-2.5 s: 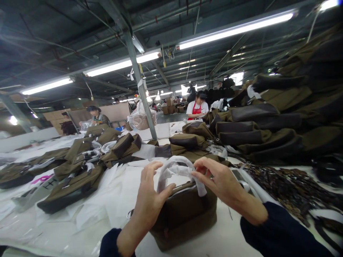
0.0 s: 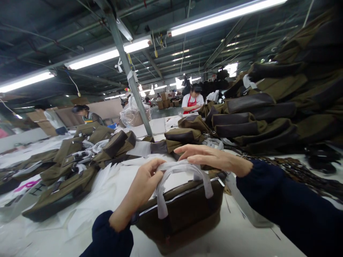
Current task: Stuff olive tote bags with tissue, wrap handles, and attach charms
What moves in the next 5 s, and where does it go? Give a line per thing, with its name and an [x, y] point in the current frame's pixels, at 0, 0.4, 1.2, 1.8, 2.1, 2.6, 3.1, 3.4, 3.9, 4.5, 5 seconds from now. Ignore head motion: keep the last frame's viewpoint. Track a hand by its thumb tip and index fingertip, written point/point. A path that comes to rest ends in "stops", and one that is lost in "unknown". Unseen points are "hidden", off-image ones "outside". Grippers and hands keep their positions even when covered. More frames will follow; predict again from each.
olive tote bag with white-wrapped handles: [181, 213] [182, 216] [180, 215] [176, 210] [166, 209] [162, 210] [162, 207] [161, 208] [161, 209] [157, 215] [161, 212]
small white tissue strip: hidden hidden hidden hidden hidden hidden hidden [199, 182] [199, 190] [194, 190] [195, 189]
left hand: [164, 172]/[170, 166] [166, 166]/[169, 164] [172, 175]/[170, 173] [166, 158]/[169, 170] [148, 162]/[149, 175] [144, 168]/[147, 180] [146, 166]/[151, 178] [146, 166]/[151, 177] stops
right hand: [188, 165]/[176, 155] [180, 175]/[180, 162] [181, 171]/[186, 168] [188, 167]/[183, 154] [207, 169]/[205, 167] [204, 175]/[206, 173] [203, 175]/[206, 174] [204, 182]/[206, 183] [200, 190]/[200, 193] stops

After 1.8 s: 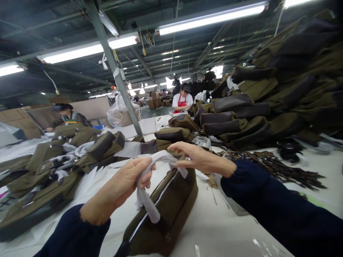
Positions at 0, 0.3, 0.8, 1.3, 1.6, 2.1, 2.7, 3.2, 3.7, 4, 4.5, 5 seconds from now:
olive tote bag with white-wrapped handles: [163, 208] [155, 208] [148, 209] [147, 205] [147, 206] [146, 207] [140, 215] [147, 211] [150, 209] [152, 208] stops
small white tissue strip: hidden hidden hidden hidden [189, 179] [188, 187] [184, 187] [184, 187] [185, 185] [190, 181] [192, 180] [193, 194]
left hand: [152, 157]/[156, 170] [133, 163]/[135, 176] [129, 169]/[134, 182] [132, 168]/[138, 179] [132, 167]/[138, 178] [132, 168]/[138, 178] [132, 168]/[139, 177] [134, 168]/[141, 177] [134, 168]/[142, 178] stops
right hand: [175, 165]/[171, 153] [194, 166]/[193, 164] [193, 172]/[194, 170] [192, 172]/[195, 171] [193, 179]/[194, 180] [189, 186]/[189, 190] [188, 186]/[190, 190] [190, 185]/[189, 189] [187, 182]/[187, 184] [188, 171]/[190, 173] [189, 174]/[192, 176] [195, 191]/[194, 190]

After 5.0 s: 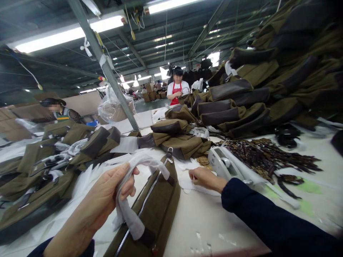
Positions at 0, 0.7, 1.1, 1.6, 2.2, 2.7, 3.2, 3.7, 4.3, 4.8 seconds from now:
olive tote bag with white-wrapped handles: [150, 208] [151, 209] [150, 209] [148, 212] [138, 233] [141, 237] stops
small white tissue strip: [193, 185] [194, 184] [200, 188] [201, 187] [163, 197] [134, 172] [141, 179] [146, 178] [146, 173] [143, 177]
left hand: [129, 164]/[139, 174] [130, 163]/[139, 173] [130, 163]/[140, 173] [126, 162]/[139, 174] [135, 176]/[137, 176] [126, 157]/[120, 169] [139, 168]/[135, 175] [145, 168]/[141, 175] [143, 169]/[139, 176] [144, 173]/[140, 179]
right hand: [195, 182]/[193, 181] [197, 184]/[197, 186] [195, 176]/[194, 179] [187, 169]/[190, 176] [144, 186]/[149, 187] [136, 175]/[151, 180] [146, 176]/[154, 182] [150, 181]/[159, 189] [150, 180]/[158, 189] [144, 185]/[154, 196]

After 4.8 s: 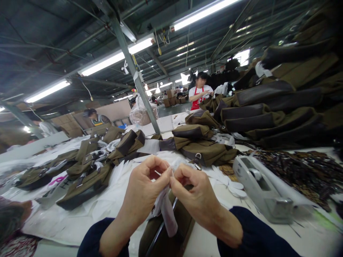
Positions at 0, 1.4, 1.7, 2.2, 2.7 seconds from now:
small white tissue strip: [171, 173] [167, 173] [165, 172] [165, 169] [160, 168]
left hand: [173, 169]/[169, 174] [166, 175]/[166, 177] [165, 173]/[164, 175] [165, 167]/[160, 164] [156, 161]/[148, 159]
right hand: [172, 179]/[180, 189] [168, 178]/[174, 191] [166, 175]/[170, 188] [166, 168]/[173, 174] [166, 172]/[175, 176]

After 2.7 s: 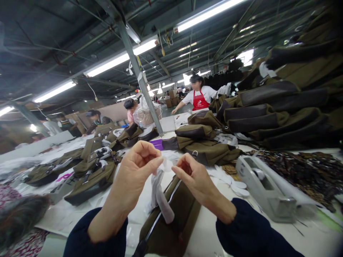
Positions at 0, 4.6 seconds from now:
left hand: [164, 157]/[157, 155] [186, 197]/[182, 184]
right hand: [172, 168]/[180, 172] [192, 182]/[189, 182]

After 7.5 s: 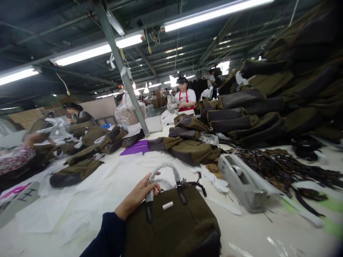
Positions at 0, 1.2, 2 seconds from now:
olive tote bag with braided charm: [173, 223] [155, 221] [154, 222]
left hand: [157, 182]/[160, 175] [170, 200]/[166, 186] [169, 198]/[171, 201]
right hand: [197, 249]/[195, 256] [192, 201]/[178, 193] [174, 187]/[178, 186]

